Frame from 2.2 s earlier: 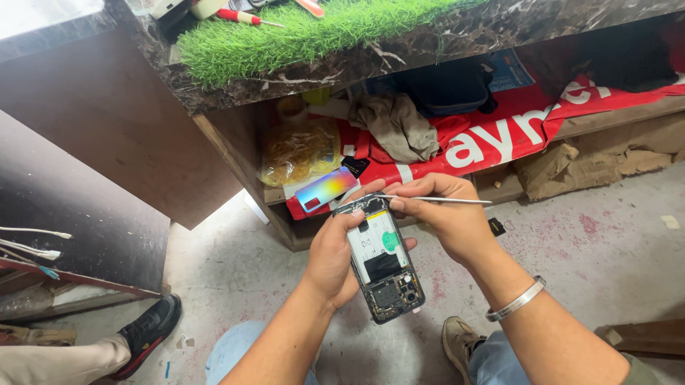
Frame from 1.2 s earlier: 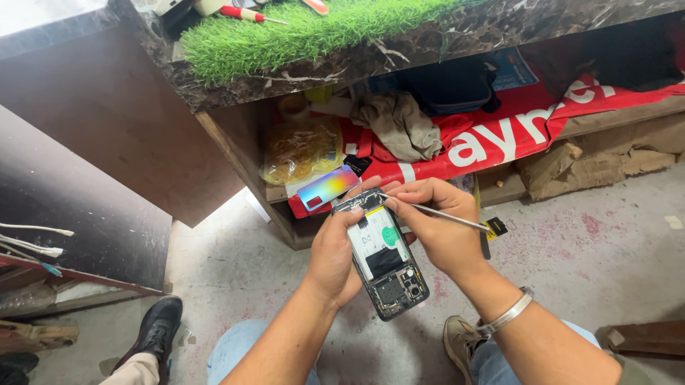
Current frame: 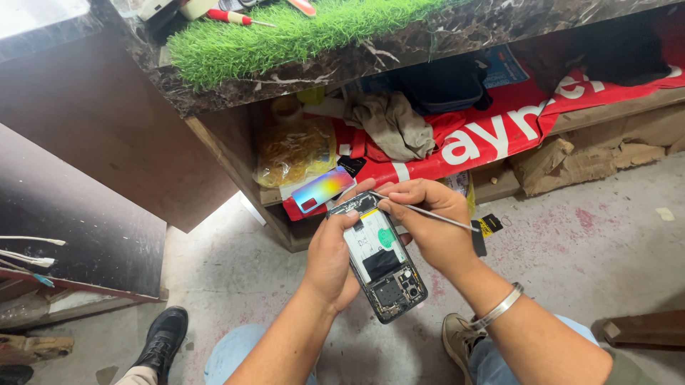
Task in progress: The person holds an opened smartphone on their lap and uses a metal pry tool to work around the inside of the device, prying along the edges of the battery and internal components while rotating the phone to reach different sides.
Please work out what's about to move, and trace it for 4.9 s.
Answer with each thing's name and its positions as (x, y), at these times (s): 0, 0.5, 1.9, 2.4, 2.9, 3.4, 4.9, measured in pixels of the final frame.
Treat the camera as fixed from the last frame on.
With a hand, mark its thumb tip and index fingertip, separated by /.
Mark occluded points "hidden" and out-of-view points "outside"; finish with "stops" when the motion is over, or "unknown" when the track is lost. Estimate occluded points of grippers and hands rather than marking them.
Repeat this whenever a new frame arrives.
opened smartphone: (378, 257) (376, 253) (375, 255) (380, 256) (374, 253) (369, 269) (368, 254)
thin metal pry tool: (426, 213) (432, 209) (430, 209) (437, 196) (441, 205) (408, 226) (449, 191)
left hand: (354, 216)/(374, 181) (348, 210)/(371, 175) (353, 214)/(375, 177) (355, 213)/(378, 179) (361, 211)/(376, 177) (365, 228)/(374, 197) (348, 206)/(372, 182)
right hand: (387, 205)/(391, 199) (392, 203)/(399, 198) (388, 204)/(393, 199) (401, 199)/(408, 193) (405, 188)/(399, 176) (383, 225)/(389, 215) (409, 188)/(430, 179)

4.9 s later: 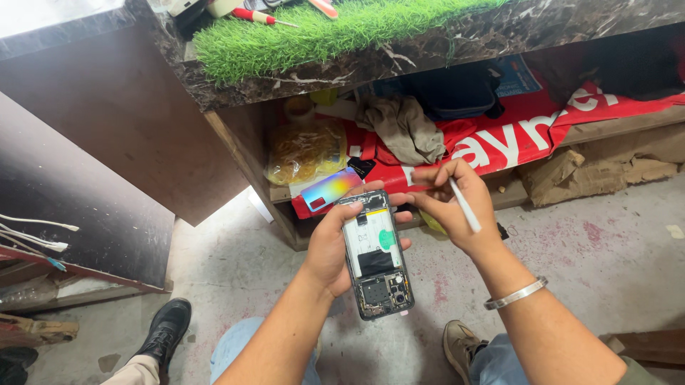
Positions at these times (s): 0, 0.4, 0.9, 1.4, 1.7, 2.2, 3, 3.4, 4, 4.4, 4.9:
opened smartphone: (375, 255) (375, 255) (375, 255) (376, 267) (375, 262) (378, 267) (374, 264) (380, 272) (379, 264) (378, 263) (383, 274)
thin metal pry tool: (458, 196) (459, 210) (444, 205) (437, 202) (443, 202) (445, 204) (445, 205) (441, 205) (454, 201) (449, 206) (432, 217)
left hand: (358, 205)/(382, 183) (362, 213)/(381, 180) (362, 210)/(384, 186) (370, 223)/(394, 200) (366, 217)/(390, 191) (370, 222)/(394, 198) (365, 220)/(389, 194) (373, 226)/(397, 202) (368, 218)/(393, 192) (370, 221)/(393, 195) (376, 226)/(396, 203)
right hand: (418, 191)/(440, 184) (431, 185)/(427, 174) (408, 203)/(407, 194) (404, 208)/(407, 207) (408, 208)/(415, 204) (408, 209)/(410, 205) (405, 207)/(413, 207) (401, 213)/(410, 211) (414, 205)/(429, 198) (406, 207)/(415, 206) (391, 219)/(407, 216)

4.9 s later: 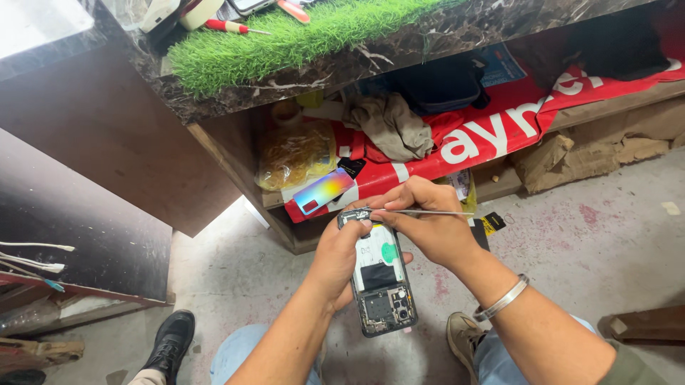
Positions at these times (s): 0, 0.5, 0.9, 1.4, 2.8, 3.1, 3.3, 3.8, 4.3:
opened smartphone: (378, 272) (376, 265) (375, 263) (374, 266) (368, 259) (369, 264) stops
thin metal pry tool: (422, 212) (463, 174) (455, 189) (431, 203) (429, 209) (428, 209) (424, 207) (429, 207) (425, 199)
left hand: (368, 225)/(386, 200) (363, 221)/(383, 189) (365, 220)/(377, 186) (366, 222)/(375, 186) (354, 216)/(370, 190) (358, 220)/(374, 195) stops
right hand: (382, 217)/(397, 213) (431, 172)/(441, 167) (441, 167)/(411, 168) (389, 206)/(407, 194) (391, 211)/(392, 203) (393, 212)/(391, 205) (392, 213)/(392, 205) (391, 212)/(393, 206) (393, 208)/(401, 204)

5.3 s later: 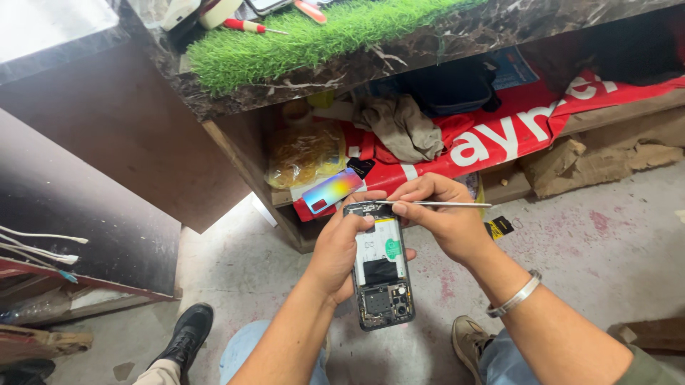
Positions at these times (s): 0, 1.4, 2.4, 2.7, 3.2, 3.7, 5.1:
opened smartphone: (380, 264) (379, 267) (381, 272) (382, 274) (383, 272) (385, 276) (389, 282)
thin metal pry tool: (436, 203) (445, 216) (455, 211) (440, 215) (451, 216) (439, 212) (435, 219)
left hand: (367, 222)/(383, 196) (370, 222)/(384, 199) (375, 229)/(391, 206) (378, 230)/(395, 210) (374, 228)/(392, 206) (379, 231)/(396, 209) (389, 236)/(402, 221)
right hand: (399, 209)/(408, 207) (402, 216)/(412, 212) (409, 214)/(422, 215) (394, 221)/(405, 218) (402, 218)/(414, 217) (393, 219)/(407, 218) (391, 226)/(408, 224)

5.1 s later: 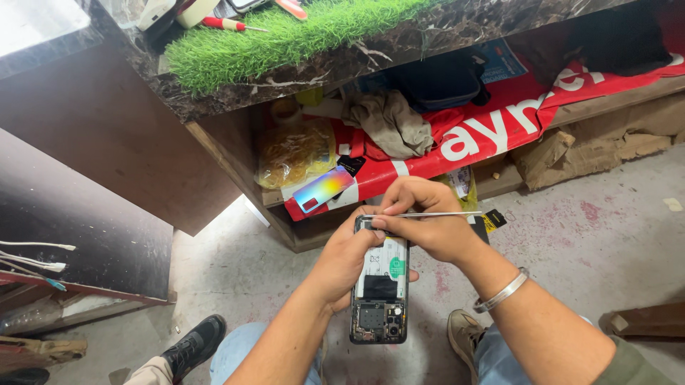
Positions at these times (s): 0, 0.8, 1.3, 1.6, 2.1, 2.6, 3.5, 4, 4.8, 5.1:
opened smartphone: (381, 279) (383, 289) (380, 281) (378, 277) (382, 289) (377, 279) (374, 279) (376, 277) (366, 260) (369, 268)
thin metal pry tool: (425, 215) (423, 209) (440, 191) (430, 209) (431, 223) (458, 203) (428, 230) (425, 227) (448, 221) (426, 236)
left hand: (380, 233)/(393, 218) (391, 244)/(402, 229) (380, 238)/(398, 213) (376, 238)/(388, 200) (392, 249)/(396, 220) (379, 241)/(387, 204) (376, 237)/(383, 201) (377, 236)/(384, 203) (359, 222)/(361, 183) (365, 230)/(366, 195)
right hand: (382, 223)/(398, 221) (386, 230)/(401, 222) (401, 197)/(404, 192) (385, 213)/(388, 209) (366, 217)/(404, 217) (397, 195)/(419, 187) (376, 213)/(404, 213) (380, 213)/(402, 212) (400, 197)/(420, 199) (382, 217)/(404, 215)

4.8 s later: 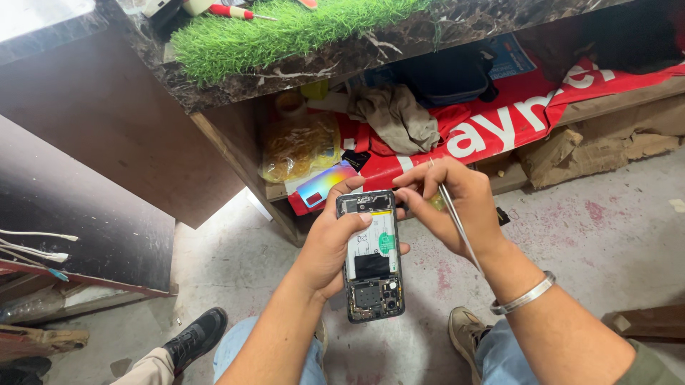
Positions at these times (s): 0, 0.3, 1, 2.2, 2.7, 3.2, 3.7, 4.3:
thin metal pry tool: (455, 218) (432, 233) (411, 240) (461, 193) (479, 193) (449, 212) (447, 214) (444, 192)
left hand: (365, 218)/(367, 178) (370, 226)/(371, 191) (372, 230)/(369, 199) (331, 194)/(367, 182) (342, 187)/(396, 181) (345, 197)/(395, 185) (348, 192)/(393, 180) (353, 195)/(402, 186)
right hand: (407, 193)/(427, 195) (388, 213)/(411, 211) (383, 222)/(395, 212) (410, 184)/(443, 165) (447, 156)/(438, 167) (406, 196)/(418, 185) (400, 202)/(410, 202) (403, 194)/(415, 192)

